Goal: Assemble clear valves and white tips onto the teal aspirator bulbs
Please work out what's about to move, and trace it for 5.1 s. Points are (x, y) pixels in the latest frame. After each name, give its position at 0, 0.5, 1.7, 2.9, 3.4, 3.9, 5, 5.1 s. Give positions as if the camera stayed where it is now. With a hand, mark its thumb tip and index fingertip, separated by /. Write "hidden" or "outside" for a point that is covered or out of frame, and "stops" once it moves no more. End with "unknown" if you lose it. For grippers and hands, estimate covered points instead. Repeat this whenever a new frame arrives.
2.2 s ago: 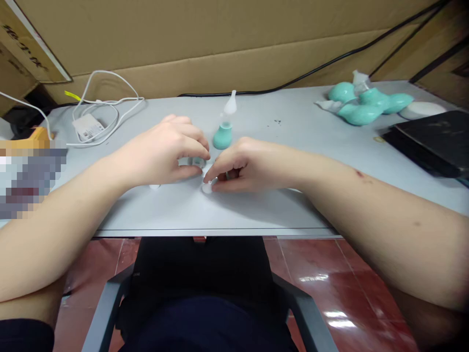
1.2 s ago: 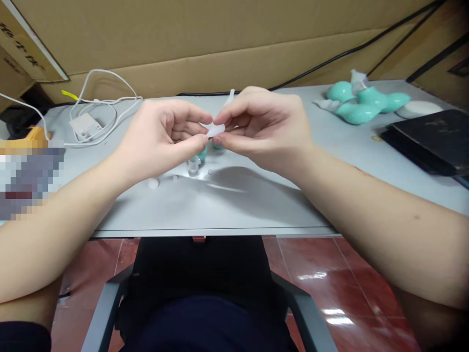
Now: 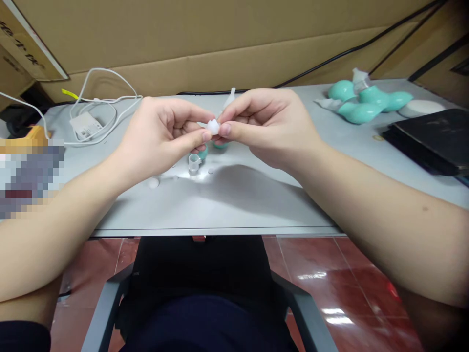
white nozzle tip: (213, 127) (211, 125) (208, 128) (192, 181) stops
white nozzle tip: (231, 97) (231, 97) (231, 97) (231, 97) (231, 97) (231, 97) (280, 79) (284, 89)
teal aspirator bulb: (220, 142) (220, 142) (220, 142) (220, 142) (220, 142) (220, 142) (235, 99) (233, 102)
clear valve body: (225, 117) (225, 117) (225, 117) (225, 117) (225, 117) (225, 117) (253, 91) (251, 98)
left hand: (243, 143)/(218, 135) (237, 140)/(217, 134) (210, 136)/(211, 141) (199, 168)/(196, 171) (196, 148)/(193, 158) (195, 130)/(195, 143) (238, 108)/(227, 115) (238, 111)/(226, 114)
right hand: (207, 139)/(221, 124) (200, 135)/(213, 120) (209, 137)/(228, 128) unknown

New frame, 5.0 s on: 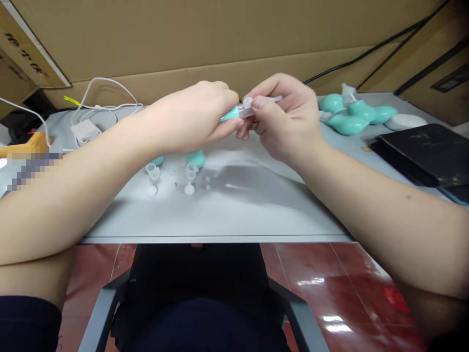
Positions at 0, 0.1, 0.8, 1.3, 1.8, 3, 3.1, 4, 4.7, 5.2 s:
white nozzle tip: (270, 101) (273, 110) (265, 114) (265, 111) (286, 95) (252, 129) (248, 135) (243, 165) (229, 186) (229, 186)
teal aspirator bulb: (229, 115) (227, 117) (229, 127) (226, 129) (231, 141) (230, 153) stops
clear valve body: (246, 108) (245, 113) (251, 120) (253, 122) (257, 105) (227, 138) (223, 141) (215, 125) (224, 128) (224, 130)
left hand: (233, 122)/(223, 127) (233, 125)/(222, 125) (250, 141)/(233, 141) (249, 143)/(226, 146) (226, 143)/(237, 140) (232, 148)/(218, 152) (224, 146)/(219, 147) (227, 130)/(213, 130) (246, 128)/(228, 120) (253, 123)/(215, 129)
right hand: (231, 101)/(250, 104) (228, 104)/(247, 106) (250, 109)/(254, 118) (266, 102)/(262, 113) (246, 96)/(269, 99) (222, 159)/(236, 132) (226, 157)/(238, 137) (228, 181)/(235, 173) (214, 143)/(239, 133) (224, 133)/(227, 137)

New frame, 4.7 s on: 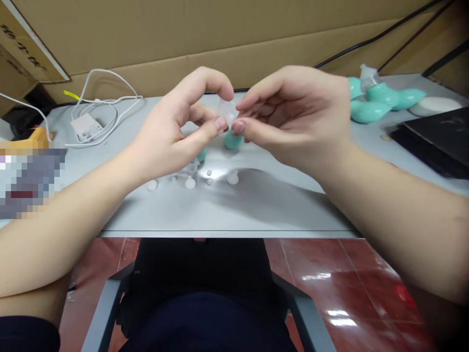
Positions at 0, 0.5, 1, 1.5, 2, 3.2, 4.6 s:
clear valve body: (226, 113) (226, 116) (225, 123) (225, 127) (226, 129) (225, 131) (225, 134)
left hand: (250, 112)/(230, 105) (258, 106)/(217, 117) (257, 117)/(222, 124) (259, 127)/(224, 128) (265, 126)/(226, 129) (243, 134)/(225, 133) (241, 136)/(222, 135)
right hand: (214, 130)/(243, 119) (226, 120)/(230, 124) (223, 124)/(232, 128) (228, 129)/(232, 134) (231, 124)/(229, 132) (231, 129)/(231, 132) (232, 125)/(228, 132)

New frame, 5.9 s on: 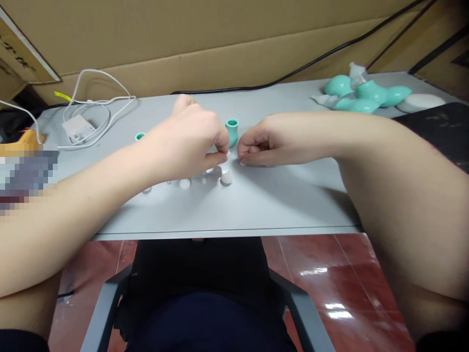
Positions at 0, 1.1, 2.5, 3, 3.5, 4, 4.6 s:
white nozzle tip: (226, 178) (233, 175) (222, 115) (223, 114) (224, 115) (224, 118) (226, 125)
left hand: (219, 158)/(213, 162) (227, 167)/(219, 178) (234, 121)/(210, 134) (235, 118)/(214, 132) (224, 121)/(210, 135) (220, 125)/(211, 135) (219, 127)/(214, 139)
right hand: (235, 162)/(254, 164) (228, 147)/(237, 143) (209, 129)/(231, 115) (210, 124)/(239, 115) (220, 114)/(232, 112) (211, 124)/(235, 114) (217, 127)/(235, 120)

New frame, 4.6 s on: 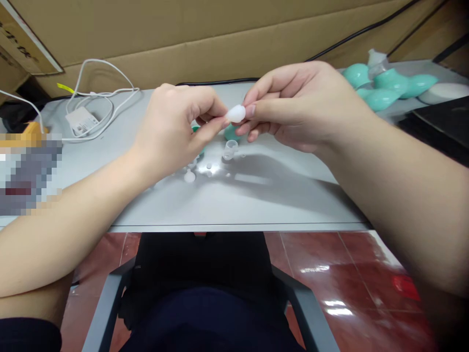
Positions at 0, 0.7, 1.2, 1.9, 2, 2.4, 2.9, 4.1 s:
white nozzle tip: (236, 114) (235, 154) (235, 172) (228, 170) stops
white nozzle tip: (149, 178) (149, 178) (149, 178) (149, 178) (149, 178) (149, 178) (149, 178) (150, 136)
small white plug: (173, 173) (173, 173) (173, 173) (173, 173) (173, 173) (173, 173) (173, 173) (168, 152)
left hand: (228, 117)/(222, 131) (219, 147)/(224, 157) (226, 162)/(223, 173) (196, 22)/(193, 24) unknown
right hand: (225, 118)/(245, 109) (257, 162)/(252, 162) (253, 167)/(247, 178) (250, 98)/(272, 109) (261, 69)/(304, 98) (253, 82)/(286, 107) (176, 154)/(184, 164) (171, 150)/(169, 162)

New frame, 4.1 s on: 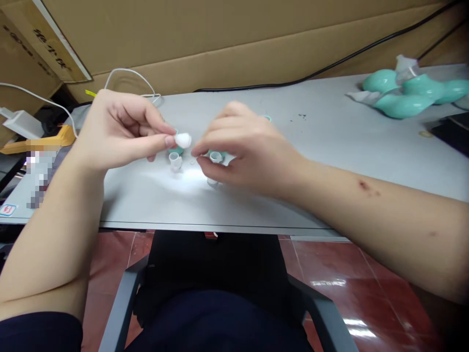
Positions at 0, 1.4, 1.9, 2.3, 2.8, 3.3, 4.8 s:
white nozzle tip: (182, 140) (201, 124) (202, 129) (202, 134) (201, 138) (198, 135) hidden
small white plug: (194, 155) (209, 123) hidden hidden hidden hidden hidden
left hand: (186, 150)/(176, 140) (201, 129)/(177, 133) (196, 143)/(201, 124) (198, 149)/(203, 130) (197, 154)/(204, 134) (199, 143)/(198, 132) (178, 173)/(178, 156)
right hand: (198, 153)/(194, 165) (204, 125)/(211, 128) (193, 137)/(213, 127) (194, 140)/(207, 124) (196, 146)/(212, 130) (189, 146)/(209, 131) (191, 171)/(184, 176)

